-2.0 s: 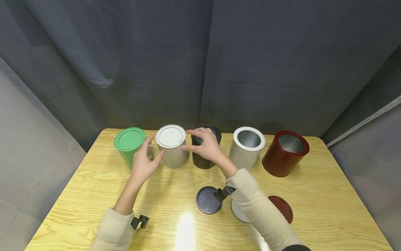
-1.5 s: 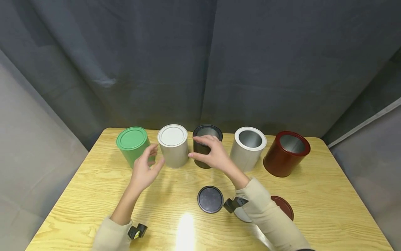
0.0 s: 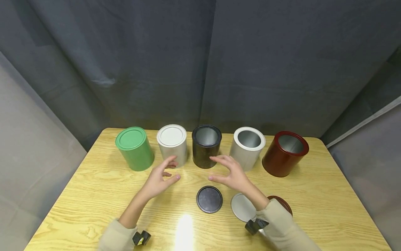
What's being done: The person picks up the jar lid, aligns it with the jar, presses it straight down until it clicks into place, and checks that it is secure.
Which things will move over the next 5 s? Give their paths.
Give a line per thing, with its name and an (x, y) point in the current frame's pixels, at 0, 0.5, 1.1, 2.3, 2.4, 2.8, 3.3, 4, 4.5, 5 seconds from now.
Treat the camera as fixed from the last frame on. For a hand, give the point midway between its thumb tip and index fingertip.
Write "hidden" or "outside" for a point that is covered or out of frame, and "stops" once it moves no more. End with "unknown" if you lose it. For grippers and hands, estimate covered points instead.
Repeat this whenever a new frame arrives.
black round jar lid: (209, 199) (209, 199) (209, 199) (208, 199) (209, 198) (209, 199) (209, 199) (208, 196) (209, 191) (209, 184)
left hand: (185, 165) (193, 175) (200, 187) (208, 194) (208, 194) (208, 194) (208, 194) (207, 192) (206, 187) (204, 181)
right hand: (215, 167) (220, 174) (223, 190) (221, 195) (221, 195) (220, 195) (221, 196) (220, 194) (222, 189) (223, 183)

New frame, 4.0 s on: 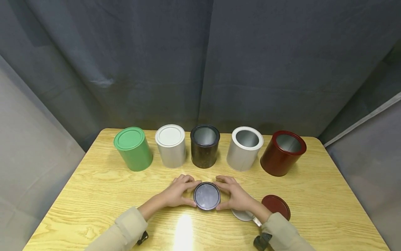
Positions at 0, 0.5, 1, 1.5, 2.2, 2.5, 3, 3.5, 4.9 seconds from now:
black round jar lid: (207, 196) (207, 190) (208, 183) (208, 178) (208, 169) (207, 164) (207, 158) (207, 150) (205, 133)
left hand: (206, 191) (204, 187) (202, 181) (203, 176) (204, 168) (203, 163) (203, 157) (201, 151) (201, 133)
right hand: (219, 194) (220, 189) (221, 182) (222, 177) (221, 169) (221, 164) (221, 159) (221, 151) (218, 135)

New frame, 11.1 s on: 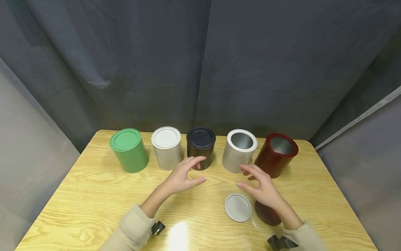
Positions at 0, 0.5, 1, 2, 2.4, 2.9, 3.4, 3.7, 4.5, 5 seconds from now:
white round jar lid: (238, 208) (238, 208) (238, 208) (238, 208) (238, 208) (238, 207) (238, 206) (238, 206) (241, 202) (241, 197)
left hand: (212, 168) (222, 183) (226, 191) (232, 195) (235, 198) (235, 200) (236, 201) (236, 201) (238, 196) (237, 191)
right hand: (243, 174) (251, 185) (254, 193) (252, 201) (251, 203) (250, 204) (249, 204) (250, 204) (252, 200) (253, 196)

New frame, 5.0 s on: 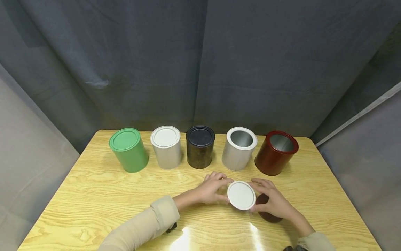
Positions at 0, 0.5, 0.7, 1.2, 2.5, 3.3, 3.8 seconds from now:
white round jar lid: (241, 195) (242, 191) (242, 189) (243, 184) (245, 167) (245, 152) (245, 143)
left hand: (237, 189) (236, 185) (236, 184) (237, 179) (240, 165) (239, 150) (240, 142)
right hand: (253, 194) (254, 190) (255, 189) (255, 185) (258, 169) (257, 154) (257, 146)

